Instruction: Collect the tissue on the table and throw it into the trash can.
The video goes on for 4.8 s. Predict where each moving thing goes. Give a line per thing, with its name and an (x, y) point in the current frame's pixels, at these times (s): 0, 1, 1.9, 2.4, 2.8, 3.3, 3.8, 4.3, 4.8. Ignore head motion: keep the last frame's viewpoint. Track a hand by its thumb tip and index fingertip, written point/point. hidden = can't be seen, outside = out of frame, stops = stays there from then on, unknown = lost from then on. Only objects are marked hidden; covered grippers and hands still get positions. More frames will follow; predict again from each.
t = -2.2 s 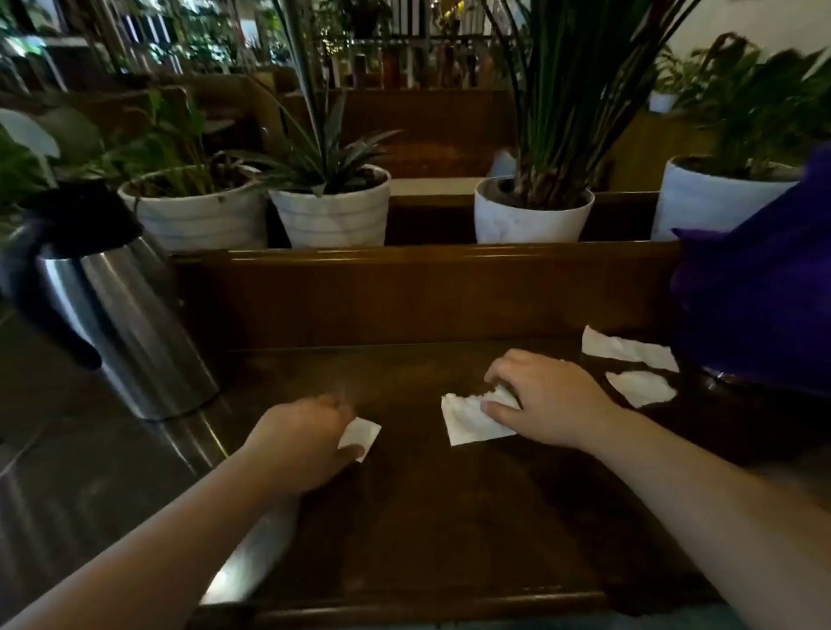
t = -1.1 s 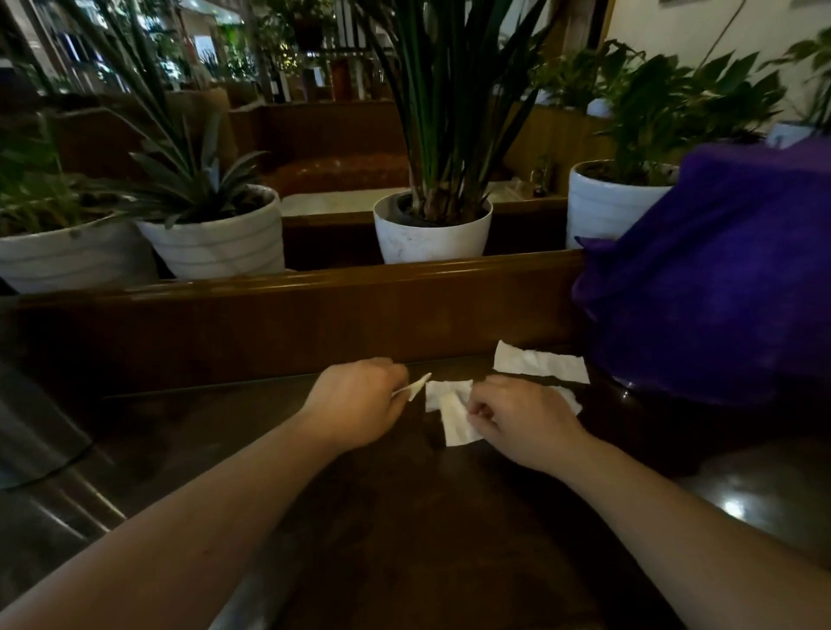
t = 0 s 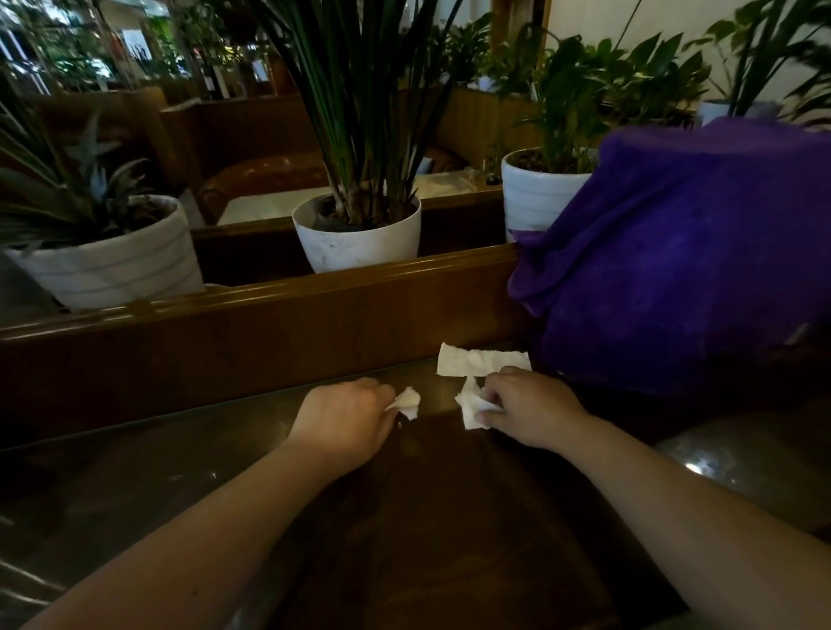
small white tissue piece: (406, 403) (374, 399) (585, 570) outside outside outside outside hidden hidden
large white tissue piece: (475, 404) (465, 376) outside outside outside outside hidden hidden hidden
long white tissue strip: (483, 362) hidden outside outside outside hidden hidden hidden hidden
left hand: (400, 404)/(397, 402) (368, 403)/(366, 401) (575, 588)/(564, 574) outside outside outside outside outside unknown
right hand: (473, 413)/(482, 404) (468, 374)/(470, 363) outside outside outside outside outside outside unknown

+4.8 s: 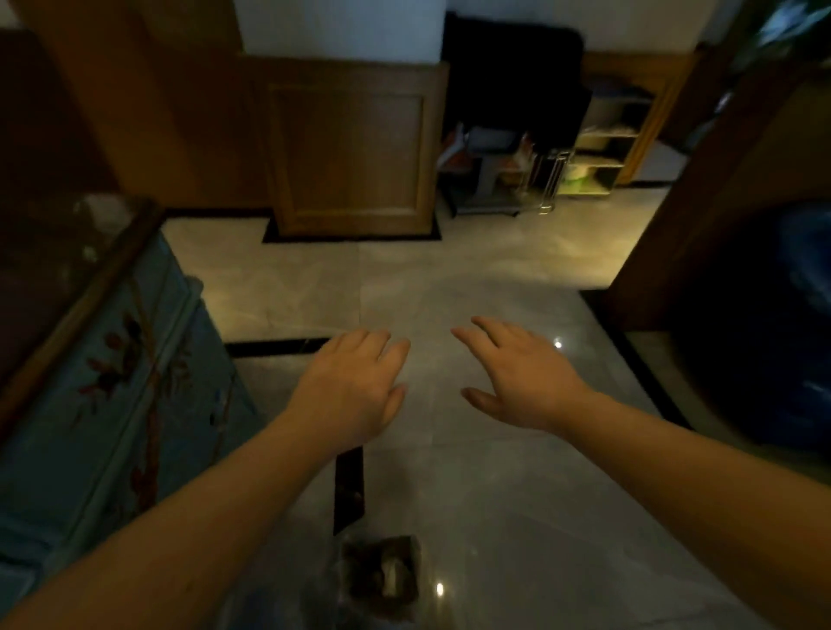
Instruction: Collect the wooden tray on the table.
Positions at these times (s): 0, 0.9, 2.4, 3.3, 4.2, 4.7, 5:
left hand: (402, 390)/(399, 344) outside outside outside outside outside outside
right hand: (460, 388)/(458, 321) outside outside outside outside outside outside

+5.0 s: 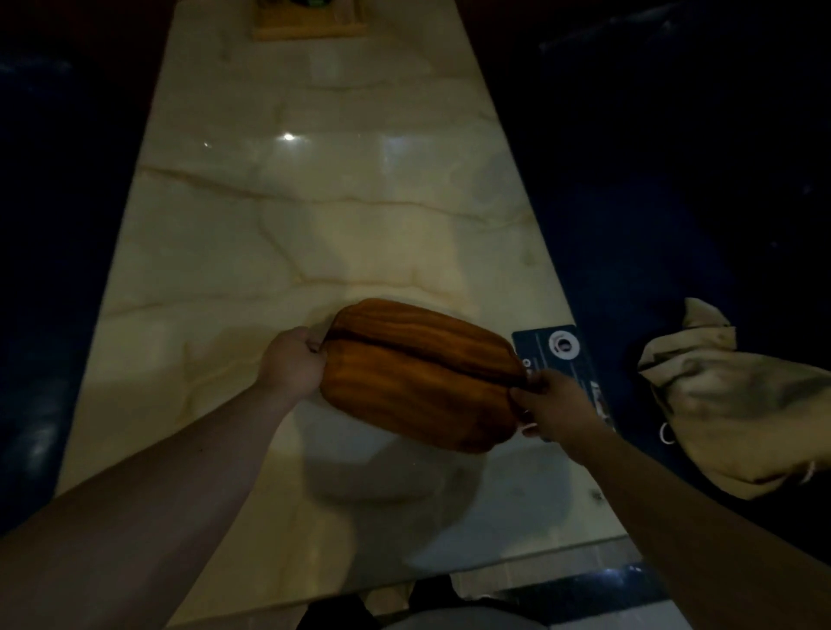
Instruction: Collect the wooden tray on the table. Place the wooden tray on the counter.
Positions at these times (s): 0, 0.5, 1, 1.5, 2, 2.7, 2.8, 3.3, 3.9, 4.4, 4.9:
wooden tray with dark stripe: (422, 375) (425, 378) (424, 376) (423, 376) (411, 310) outside hidden hidden hidden hidden hidden
plain wooden tray: hidden hidden hidden hidden (416, 378) outside outside hidden hidden hidden hidden
left hand: (320, 353)/(321, 352) (329, 352)/(331, 346) (322, 354)/(326, 348) (356, 337)/(349, 338) (291, 290)/(290, 289) unknown
right hand: (512, 391)/(517, 388) (514, 400)/(521, 397) (512, 393)/(518, 393) (509, 392)/(510, 393) (519, 286)/(520, 292) outside outside unknown

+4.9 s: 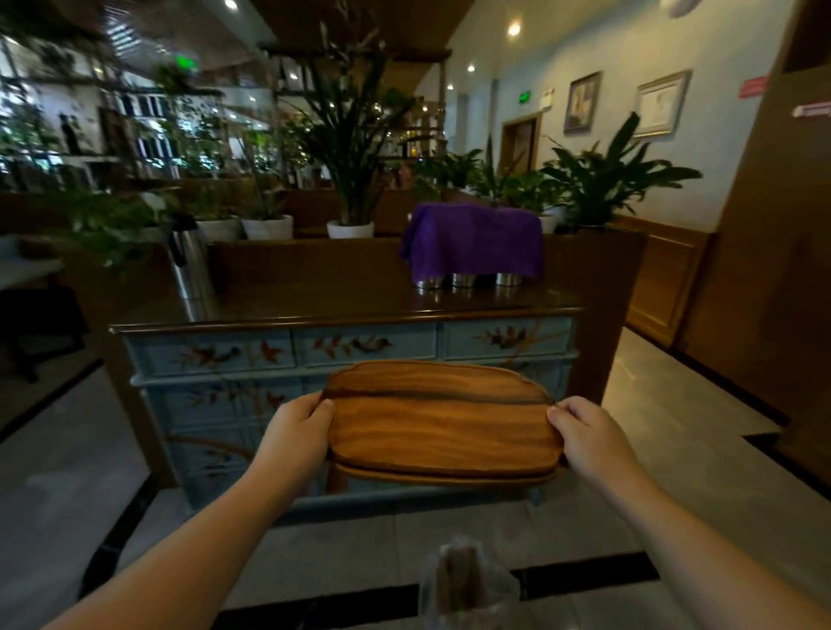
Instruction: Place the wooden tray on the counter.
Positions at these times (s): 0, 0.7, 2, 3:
wooden tray with dark stripe: (441, 420) (358, 307) (327, 284) (327, 287)
plain wooden tray: (441, 479) (361, 334) (327, 300) (327, 303)
left hand: (329, 397)/(348, 413) (292, 305)/(305, 313) (287, 287)/(291, 288) (293, 284)/(293, 286)
right hand: (547, 405)/(542, 428) (412, 290)/(412, 302) (360, 273)/(362, 279) (357, 277)/(364, 282)

